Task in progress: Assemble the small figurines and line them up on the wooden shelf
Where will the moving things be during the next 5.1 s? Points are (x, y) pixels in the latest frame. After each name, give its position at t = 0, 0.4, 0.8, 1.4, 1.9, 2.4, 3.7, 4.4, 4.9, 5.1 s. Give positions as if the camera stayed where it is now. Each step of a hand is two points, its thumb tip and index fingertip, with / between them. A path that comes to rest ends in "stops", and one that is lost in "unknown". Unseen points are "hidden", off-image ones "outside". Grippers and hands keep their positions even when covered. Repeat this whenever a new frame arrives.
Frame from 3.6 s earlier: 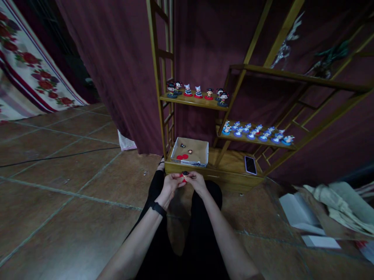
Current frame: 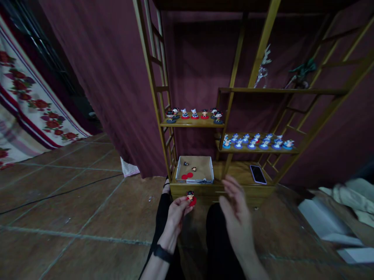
small black-haired figurine on a red base: (191, 198) (197, 205) (197, 208) (195, 206) (199, 208) (195, 212) (201, 214) stops
left hand: (190, 200)/(188, 199) (197, 207)/(195, 203) (197, 210)/(194, 207) (197, 210)/(193, 203) (197, 213)/(195, 205) (198, 216)/(196, 210) (199, 216)/(198, 210) (199, 210)/(199, 204) (199, 213)/(199, 207) (199, 214)/(198, 208)

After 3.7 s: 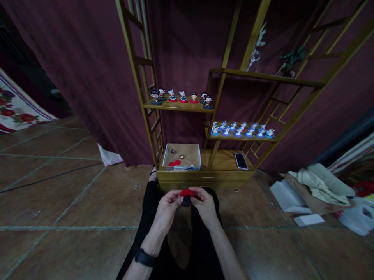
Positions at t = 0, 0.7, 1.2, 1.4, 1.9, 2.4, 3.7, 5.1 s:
right hand: (190, 199)/(190, 190) (191, 193)/(191, 187) (189, 196)/(189, 190) (188, 197)/(188, 191) (188, 197)/(187, 192) (187, 197)/(187, 192) (183, 199)/(182, 196) (191, 199)/(192, 189)

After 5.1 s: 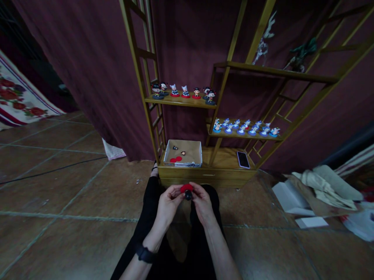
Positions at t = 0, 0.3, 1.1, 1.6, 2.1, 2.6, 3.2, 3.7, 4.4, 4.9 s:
small black-haired figurine on a red base: (188, 191) (185, 192) (179, 188) (179, 187) (180, 185) (179, 185) (182, 185) (181, 186) (183, 187) (185, 191)
left hand: (187, 194)/(185, 187) (183, 194)/(183, 188) (176, 194)/(177, 187) (179, 194)/(180, 185) (178, 194)/(180, 184) (177, 194)/(179, 184) (180, 195)/(180, 186) (182, 195)/(181, 187) (183, 194)/(179, 187) (185, 197)/(182, 188)

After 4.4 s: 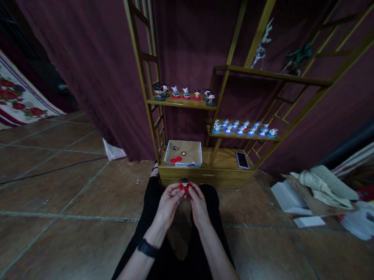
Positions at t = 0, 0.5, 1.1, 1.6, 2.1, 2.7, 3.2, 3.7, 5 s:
small black-haired figurine on a red base: (185, 186) (187, 190) (185, 192) (182, 192) (187, 187) (192, 181) (202, 179) (198, 185) (204, 187)
left hand: (184, 192)/(181, 186) (187, 195)/(183, 187) (184, 195)/(180, 188) (182, 194)/(181, 190) (186, 187)/(184, 184) (191, 181)/(189, 179) (201, 179)/(199, 178) (196, 186)/(196, 183) (202, 187)/(201, 184)
right hand: (192, 188)/(189, 183) (191, 190)/(188, 187) (189, 192)/(188, 187) (189, 192)/(186, 188) (192, 188)/(191, 184) (197, 182)/(197, 178) (206, 180)/(206, 178) (202, 185)/(203, 183) (207, 189)/(208, 185)

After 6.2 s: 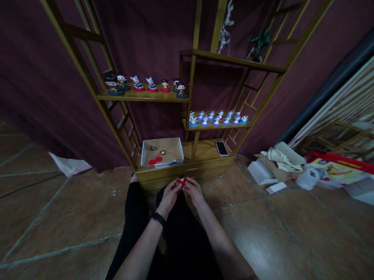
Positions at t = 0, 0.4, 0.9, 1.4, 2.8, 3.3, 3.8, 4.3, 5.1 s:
small black-haired figurine on a red base: (182, 180) (181, 181) (181, 182) (182, 181) (184, 182) (184, 182) (184, 182) (183, 180) (191, 184)
left hand: (182, 186)/(180, 179) (180, 185)/(179, 179) (180, 185)/(179, 180) (179, 184)/(179, 180) (183, 185)/(181, 179) (183, 185)/(181, 179) (183, 185)/(183, 180) (185, 186)/(183, 178) (184, 193)/(190, 181)
right hand: (186, 182)/(186, 179) (185, 183)/(186, 179) (185, 182)/(186, 179) (186, 183)/(187, 180) (189, 179)/(188, 178) (189, 180)/(188, 178) (187, 184)/(187, 179) (186, 184)/(186, 178) (191, 189)/(192, 182)

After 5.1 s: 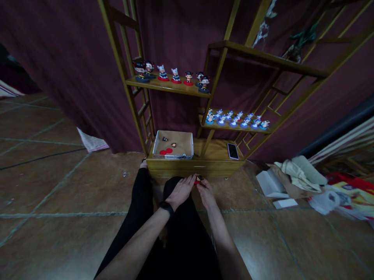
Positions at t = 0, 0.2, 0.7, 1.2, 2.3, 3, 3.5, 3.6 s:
left hand: (190, 187)/(197, 177) (188, 188)/(197, 178) (193, 185)/(197, 177) (195, 181)/(194, 177) (195, 181)/(195, 179) (192, 179)/(190, 178) stops

